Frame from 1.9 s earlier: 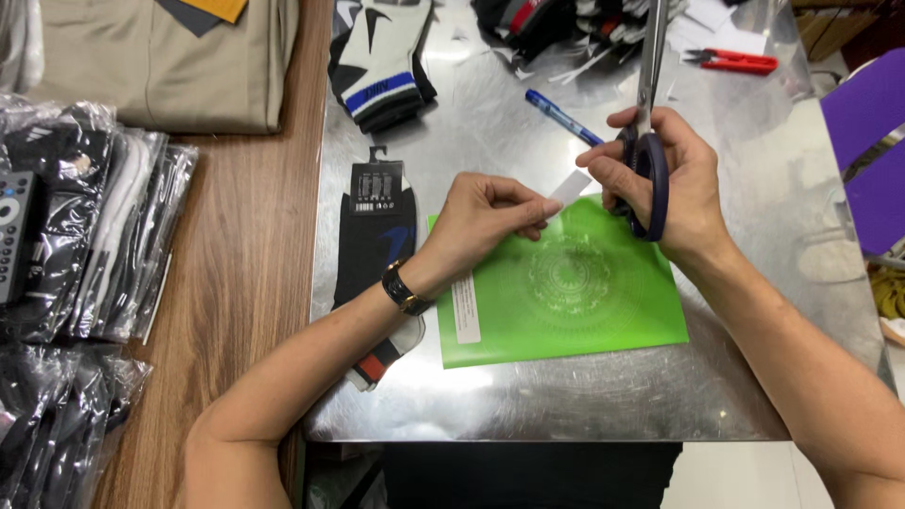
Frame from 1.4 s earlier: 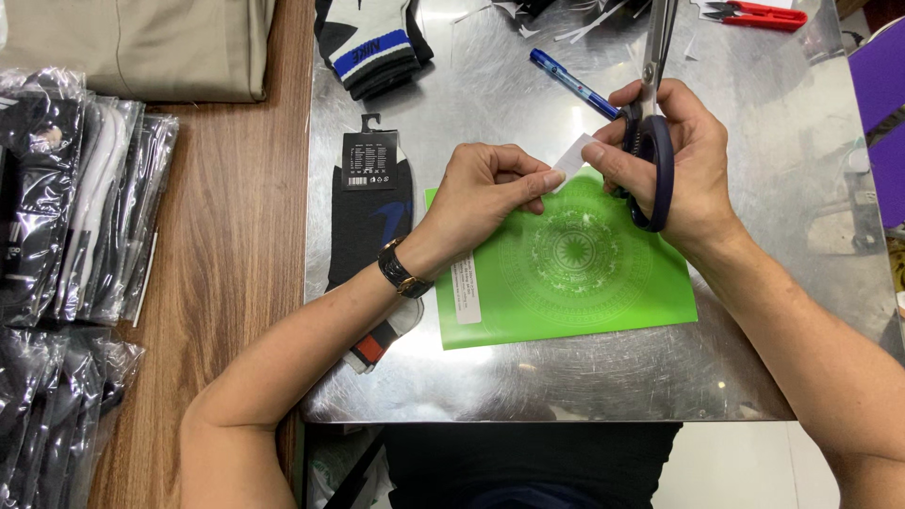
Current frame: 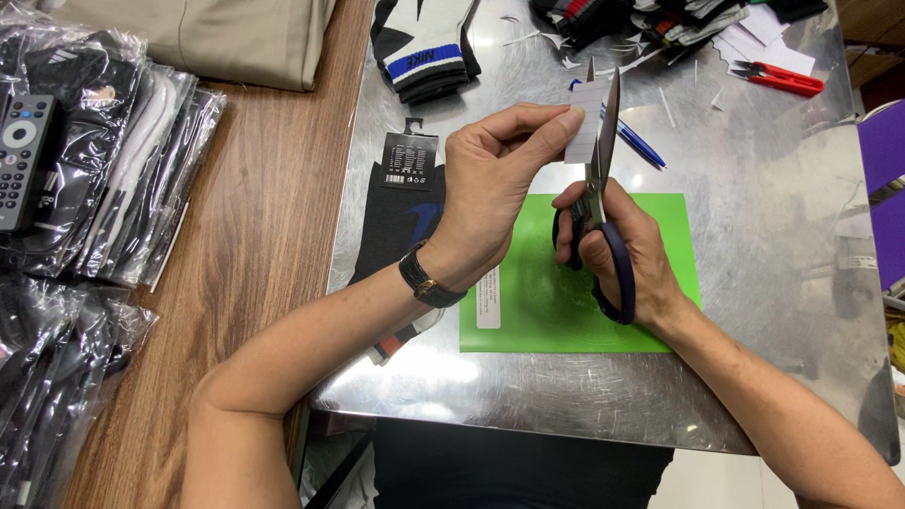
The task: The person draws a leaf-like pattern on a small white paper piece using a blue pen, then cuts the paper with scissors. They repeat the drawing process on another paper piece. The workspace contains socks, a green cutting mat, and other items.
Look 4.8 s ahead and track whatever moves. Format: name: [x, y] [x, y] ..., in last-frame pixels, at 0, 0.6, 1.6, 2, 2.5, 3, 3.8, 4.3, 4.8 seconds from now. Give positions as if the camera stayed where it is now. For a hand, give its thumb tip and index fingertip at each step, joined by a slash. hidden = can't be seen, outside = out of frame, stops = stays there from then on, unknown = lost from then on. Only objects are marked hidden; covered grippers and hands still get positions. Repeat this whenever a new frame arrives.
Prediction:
small white paper piece: [584, 123] [588, 123] [579, 139] [579, 145] [587, 150] [588, 131] [584, 115] stops
large scissors with dark purple handles: [595, 191] [599, 189] [595, 198] [595, 211] [602, 200] stops
left hand: [569, 127]/[577, 116] [572, 133]/[580, 119] [572, 144]/[577, 146] [570, 148]/[575, 150] [574, 143]/[580, 143] [576, 140]/[584, 134] [569, 128]/[579, 118] stops
right hand: [587, 241]/[560, 204] [590, 241]/[564, 209] [577, 248]/[561, 221] [577, 256]/[566, 224] [594, 251]/[569, 217] [589, 252]/[567, 209] stops

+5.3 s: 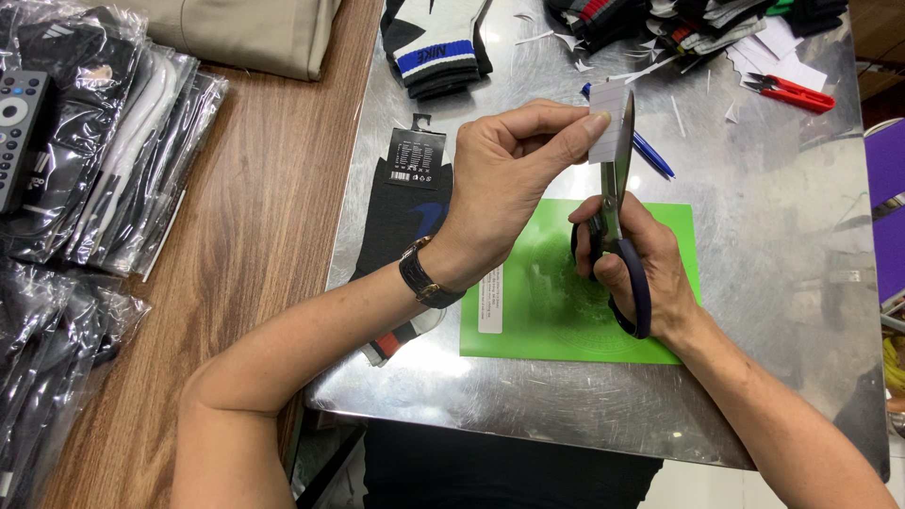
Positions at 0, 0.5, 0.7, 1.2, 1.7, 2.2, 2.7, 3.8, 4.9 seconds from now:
small white paper piece: [605, 122] [603, 120] [601, 121] [596, 125] [595, 129] [593, 139] [589, 140] [591, 142] [585, 146]
left hand: [591, 134]/[601, 123] [590, 132]/[599, 121] [588, 133]/[596, 122] [583, 140]/[591, 126] [584, 142]/[592, 135] [585, 148]/[591, 138] [576, 142]/[583, 132] stops

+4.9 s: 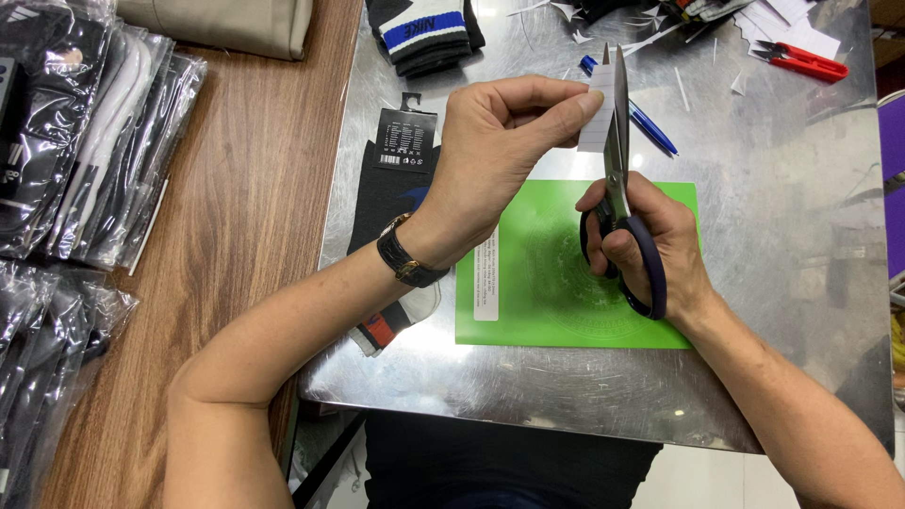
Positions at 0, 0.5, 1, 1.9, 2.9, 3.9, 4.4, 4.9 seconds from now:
small white paper piece: [595, 110] [584, 120] [579, 132] [614, 158] [619, 188] [599, 118] [591, 109] [592, 109]
large scissors with dark purple handles: [617, 181] [625, 186] [640, 190] [718, 151] [729, 139] [685, 175] [641, 197] [642, 197]
left hand: [586, 106]/[594, 99] [576, 108]/[587, 99] [576, 115]/[583, 109] [604, 158]/[605, 147] [614, 192]/[625, 185] [592, 129]/[588, 143] [584, 119]/[579, 138] [585, 121]/[583, 139]
right hand: [609, 245]/[582, 212] [616, 241]/[595, 216] [634, 251]/[612, 218] [630, 208]/[645, 164] [647, 188]/[653, 160] [685, 227]/[613, 188] [630, 248]/[585, 212] [627, 244]/[589, 218]

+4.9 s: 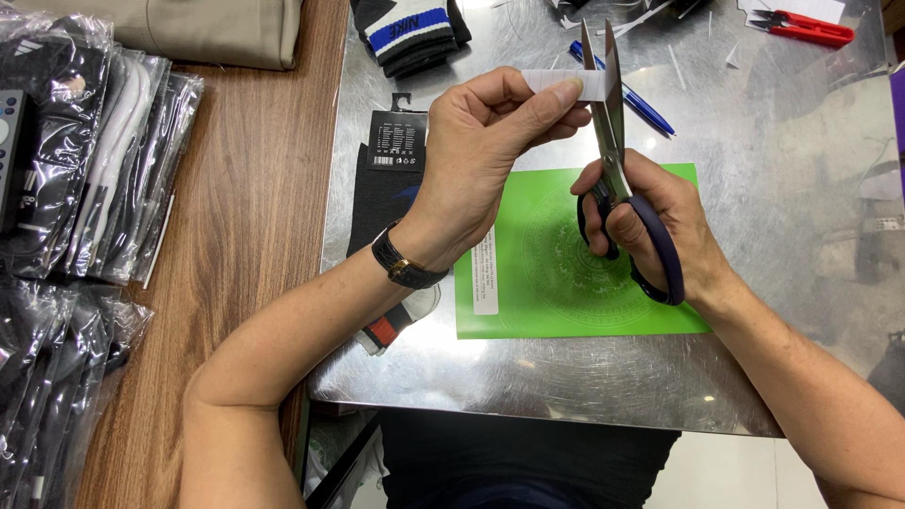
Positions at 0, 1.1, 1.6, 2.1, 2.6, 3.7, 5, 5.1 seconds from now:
small white paper piece: [566, 83] [571, 89] [577, 103] [576, 112] [525, 175] [515, 207] stops
large scissors with dark purple handles: [614, 167] [648, 168] [662, 170] [669, 173] [777, 120] [822, 99] stops
left hand: [559, 96]/[560, 115] [565, 100]/[566, 113] [578, 113]/[576, 125] [577, 120]/[576, 130] [535, 178]/[520, 179] [506, 204]/[513, 212] [510, 216]/[517, 203] [510, 215]/[518, 204]
right hand: [610, 218]/[578, 196] [644, 220]/[623, 198] [662, 228]/[642, 201] [666, 227]/[651, 193] [775, 158]/[807, 117] [508, 251]/[514, 200] [545, 212]/[529, 180] [550, 202]/[533, 177]

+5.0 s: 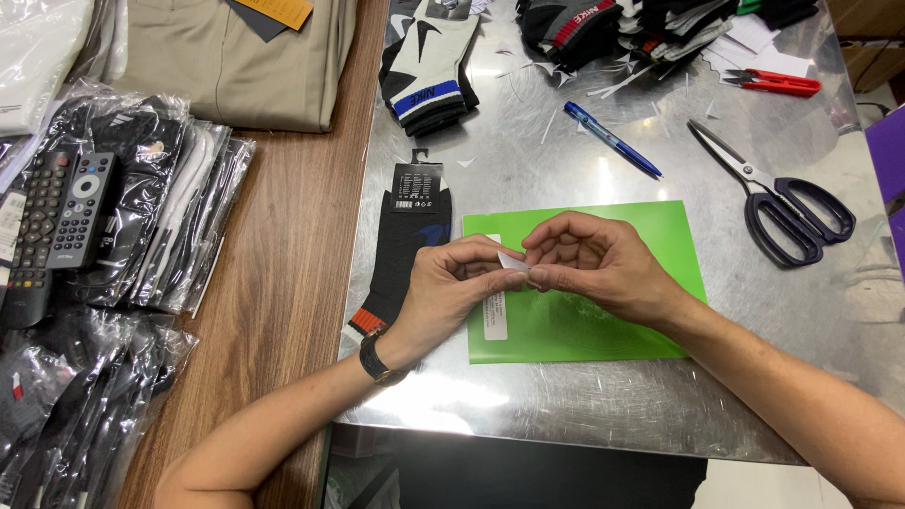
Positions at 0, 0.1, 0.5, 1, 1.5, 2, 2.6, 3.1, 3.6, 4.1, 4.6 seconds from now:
small white paper piece: [515, 264] [519, 266] [538, 275] [559, 294] [567, 281] [574, 296] stops
blue ballpoint pen: [612, 139] [612, 139] [612, 139] [618, 141] [636, 216] [694, 271] [707, 222] [675, 224] [634, 241] [623, 254] [622, 255]
left hand: [512, 278]/[518, 268] [511, 277]/[519, 268] [525, 287]/[526, 280] [549, 324]/[541, 298] [577, 370]/[565, 284] [576, 393]/[566, 298] [569, 394]/[567, 304] [577, 398]/[573, 310] [581, 406]/[575, 312] stops
right hand: [541, 274]/[527, 249] [545, 266]/[530, 246] [573, 234]/[563, 218] [638, 160]/[644, 148] [676, 202]/[651, 200] [673, 218]/[654, 213] [695, 232]/[659, 253] [646, 255]/[641, 257] [607, 282]/[618, 280] [597, 297]/[619, 291] [599, 299]/[621, 292]

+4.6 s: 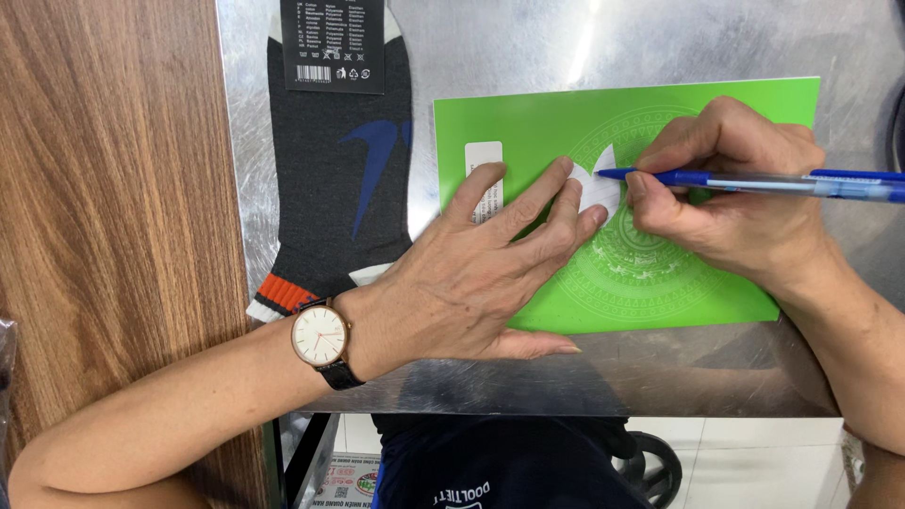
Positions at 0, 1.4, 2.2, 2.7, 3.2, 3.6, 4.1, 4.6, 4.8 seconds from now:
blue ballpoint pen: [764, 182] [756, 180] [758, 175] [746, 195] [750, 194] [748, 190] [753, 186] [783, 155] [786, 154]
right hand: [627, 181]/[667, 169] [647, 169]/[678, 161] [639, 167]/[676, 156] [615, 186]/[664, 168] [624, 174]/[670, 160] [617, 175]/[667, 163] [627, 160]/[680, 158] [658, 141]/[703, 140] [653, 148]/[693, 146]

